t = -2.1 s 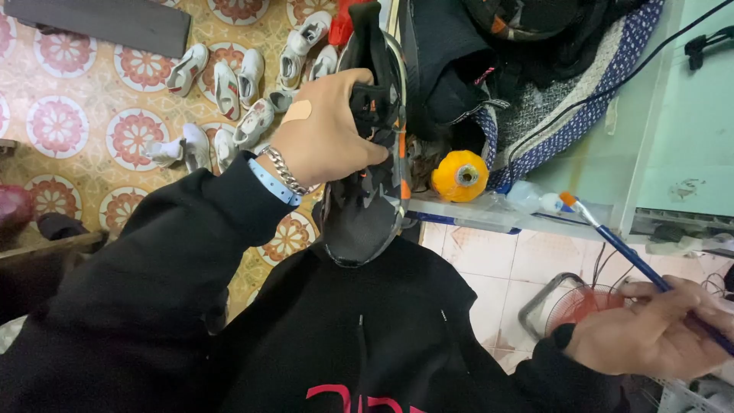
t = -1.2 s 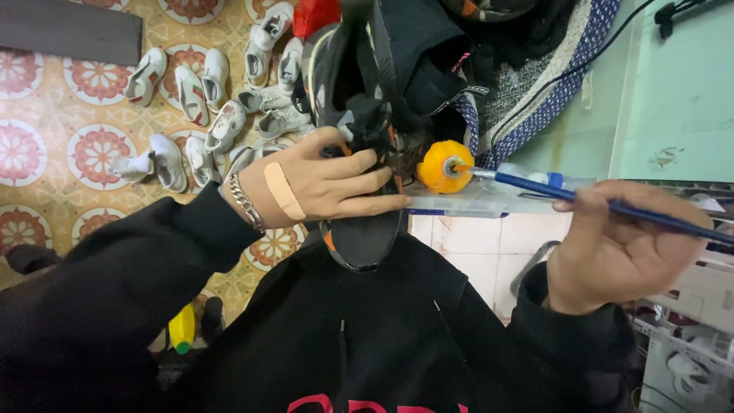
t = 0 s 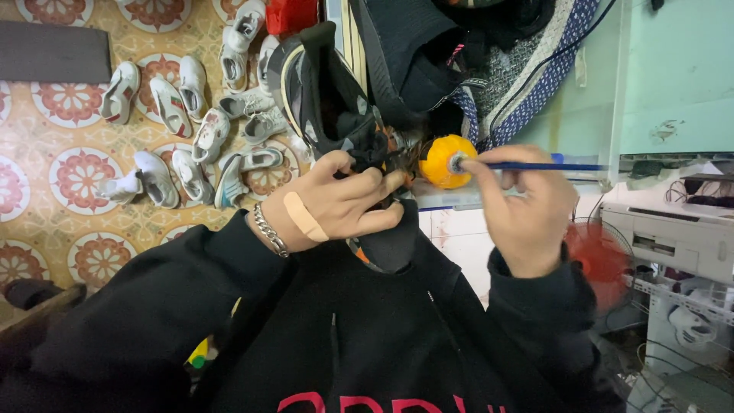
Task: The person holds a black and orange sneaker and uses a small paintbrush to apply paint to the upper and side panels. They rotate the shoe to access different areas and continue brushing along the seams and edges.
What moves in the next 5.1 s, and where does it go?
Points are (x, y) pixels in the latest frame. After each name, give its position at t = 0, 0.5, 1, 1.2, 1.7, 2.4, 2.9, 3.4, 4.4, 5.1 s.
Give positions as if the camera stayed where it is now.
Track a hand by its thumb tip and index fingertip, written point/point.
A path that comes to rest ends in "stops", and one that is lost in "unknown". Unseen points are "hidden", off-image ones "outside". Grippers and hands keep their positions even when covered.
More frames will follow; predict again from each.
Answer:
black and orange sneaker: (356, 149) (355, 166) (352, 169) (352, 169) (354, 171) (350, 172) (352, 180) (351, 186) (370, 219) (364, 223)
blue-handled paintbrush: (525, 166) (616, 193) (611, 182) (603, 189) (490, 167) (593, 185) (612, 182) (611, 184) (591, 179) (580, 179)
left hand: (387, 185)/(389, 208) (385, 203)/(403, 200) (381, 203)/(399, 205) (376, 209)/(398, 209) (381, 208)/(399, 207) (378, 207)/(394, 213) (384, 236)/(395, 242) (384, 202)/(366, 167) (384, 215)/(380, 177) (381, 189)/(365, 206)
right hand: (463, 155)/(481, 158) (634, 174)/(666, 180) (653, 170)/(663, 173) (611, 165)/(638, 179) (458, 168)/(468, 162) (578, 169)/(557, 162) (688, 181)/(639, 172) (677, 190)/(631, 178) (595, 168)/(610, 171) (591, 166)/(604, 164)

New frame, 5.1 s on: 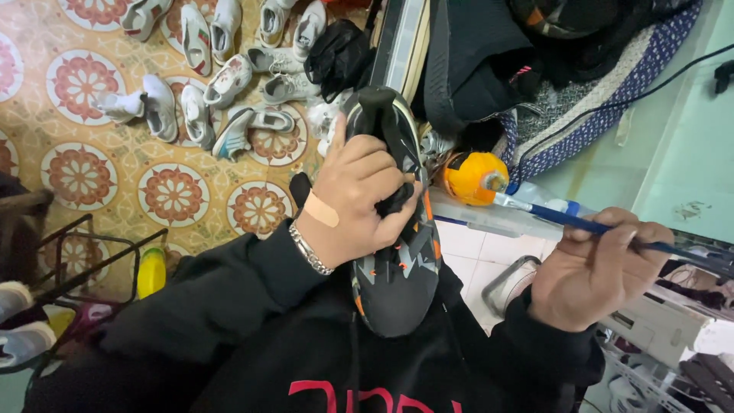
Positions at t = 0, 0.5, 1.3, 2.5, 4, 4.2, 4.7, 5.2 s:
blue-handled paintbrush: (608, 232) (585, 218) (569, 234) (541, 270) (598, 275) (589, 278) (444, 224) (452, 200)
left hand: (419, 184)/(395, 196) (392, 185)/(390, 174) (393, 191)/(398, 160) (396, 195)/(401, 165) (401, 187)/(403, 170) (408, 183)/(403, 170) (399, 199)/(399, 166) (403, 196)/(405, 166)
right hand: (622, 222)/(637, 224) (601, 206)/(625, 219) (570, 206)/(606, 240) (517, 253)/(557, 282) (632, 263)/(612, 267) (538, 252)/(552, 216) (453, 232)/(433, 177) (465, 215)/(444, 161)

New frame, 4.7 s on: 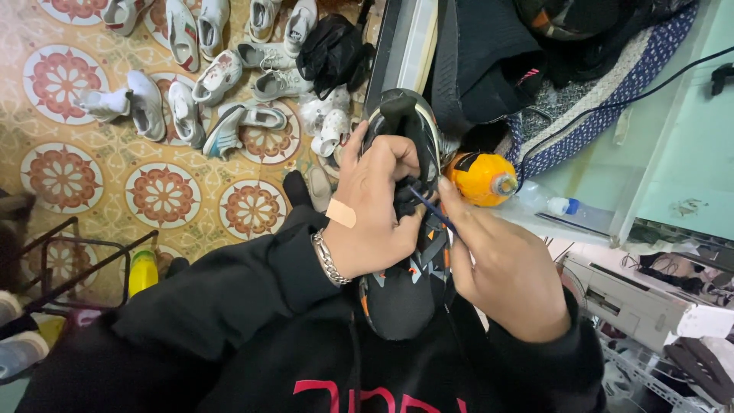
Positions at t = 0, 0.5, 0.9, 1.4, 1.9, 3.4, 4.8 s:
blue-handled paintbrush: (453, 227) (461, 203) (619, 219) (580, 155) (580, 153) (542, 194) (658, 231)
left hand: (411, 204)/(411, 172) (416, 201)/(418, 171) (408, 183)/(412, 165) (411, 199)/(433, 170) (411, 189)/(419, 166) (418, 193)/(427, 171) (438, 255)/(454, 255)
right hand: (461, 234)/(442, 181) (473, 218)/(453, 165) (637, 193)/(684, 169) (587, 129)/(607, 104) (597, 113)/(606, 117) (485, 206)/(445, 184) (603, 199)/(657, 210)

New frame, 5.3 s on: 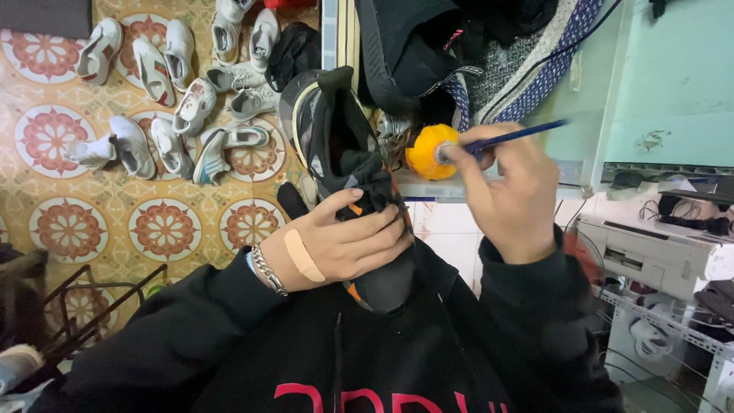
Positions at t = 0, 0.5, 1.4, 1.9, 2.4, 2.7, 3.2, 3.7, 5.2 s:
black and orange sneaker: (353, 193) (352, 188) (350, 180) stops
blue-handled paintbrush: (505, 138) (521, 153) (606, 163) (592, 176) (546, 188) (567, 196) (534, 213) (514, 204) (533, 239)
left hand: (384, 227)/(408, 227) (383, 229)/(404, 223) (392, 213)/(398, 212) (384, 217)/(393, 214) (386, 215)/(393, 213) (384, 214)/(392, 213) (383, 216)/(390, 217) (379, 224)/(389, 208) (379, 222)/(385, 213)
right hand: (450, 147)/(458, 145) (479, 151)/(475, 138) (659, 159)/(620, 160) (649, 185)/(609, 170) (587, 191)/(564, 187) (565, 185)/(580, 189) (537, 207)/(560, 202) (517, 200)/(532, 198) (501, 224)/(528, 227)

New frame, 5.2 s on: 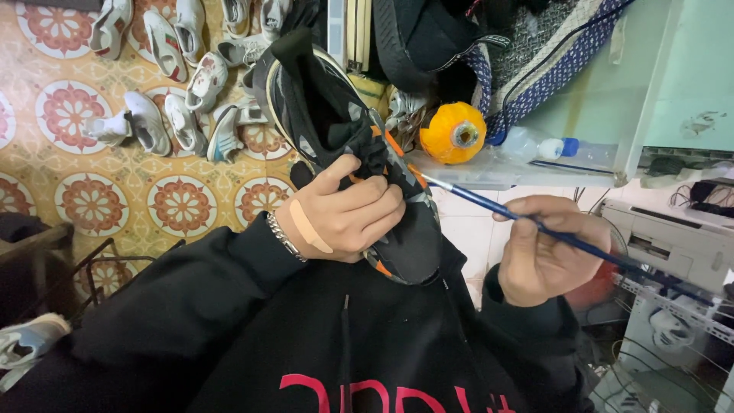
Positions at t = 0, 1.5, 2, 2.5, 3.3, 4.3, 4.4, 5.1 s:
blue-handled paintbrush: (556, 234) (504, 331) (443, 234) (446, 225) (456, 226) (558, 229) (622, 236) (555, 137)
left hand: (387, 211)/(394, 201) (380, 218)/(397, 201) (372, 222)/(387, 207) (388, 225)/(398, 208) (386, 233)/(400, 216) (385, 211)/(391, 210) (388, 203)/(385, 211) (387, 198)/(387, 198)
right hand: (521, 216)/(552, 220) (502, 246)/(483, 235) (459, 226)/(412, 185) (461, 205)/(414, 175) (469, 209)/(422, 176) (542, 221)/(531, 165) (665, 254)/(617, 187) (543, 122)/(555, 130)

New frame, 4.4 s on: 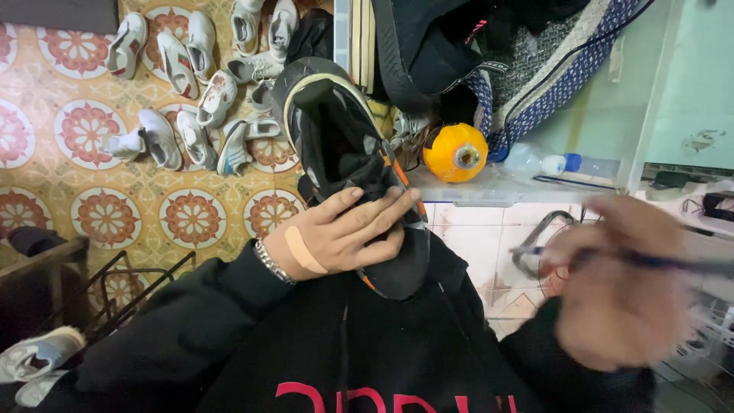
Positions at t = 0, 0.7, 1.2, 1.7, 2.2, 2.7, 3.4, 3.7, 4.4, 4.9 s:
blue-handled paintbrush: (619, 257) (553, 157) (555, 155) (544, 154) (551, 161) (584, 218) (429, 227) (444, 251) (439, 244) (514, 290)
left hand: (391, 222)/(389, 230) (391, 217)/(391, 217) (391, 211)/(387, 219) (391, 212)/(389, 218) (392, 209)/(388, 217) (389, 211)/(388, 218) (386, 226)/(400, 213) (387, 221)/(396, 216) (388, 243)/(404, 210) (395, 210)/(408, 188)
right hand: (662, 275)/(614, 208) (541, 143)/(553, 150) (540, 141)/(563, 132) (520, 153)/(543, 123) (521, 160)/(542, 136) (582, 210)/(597, 205) (438, 226)/(442, 236) (459, 238)/(450, 250) (449, 225)/(448, 248) (516, 266)/(498, 291)

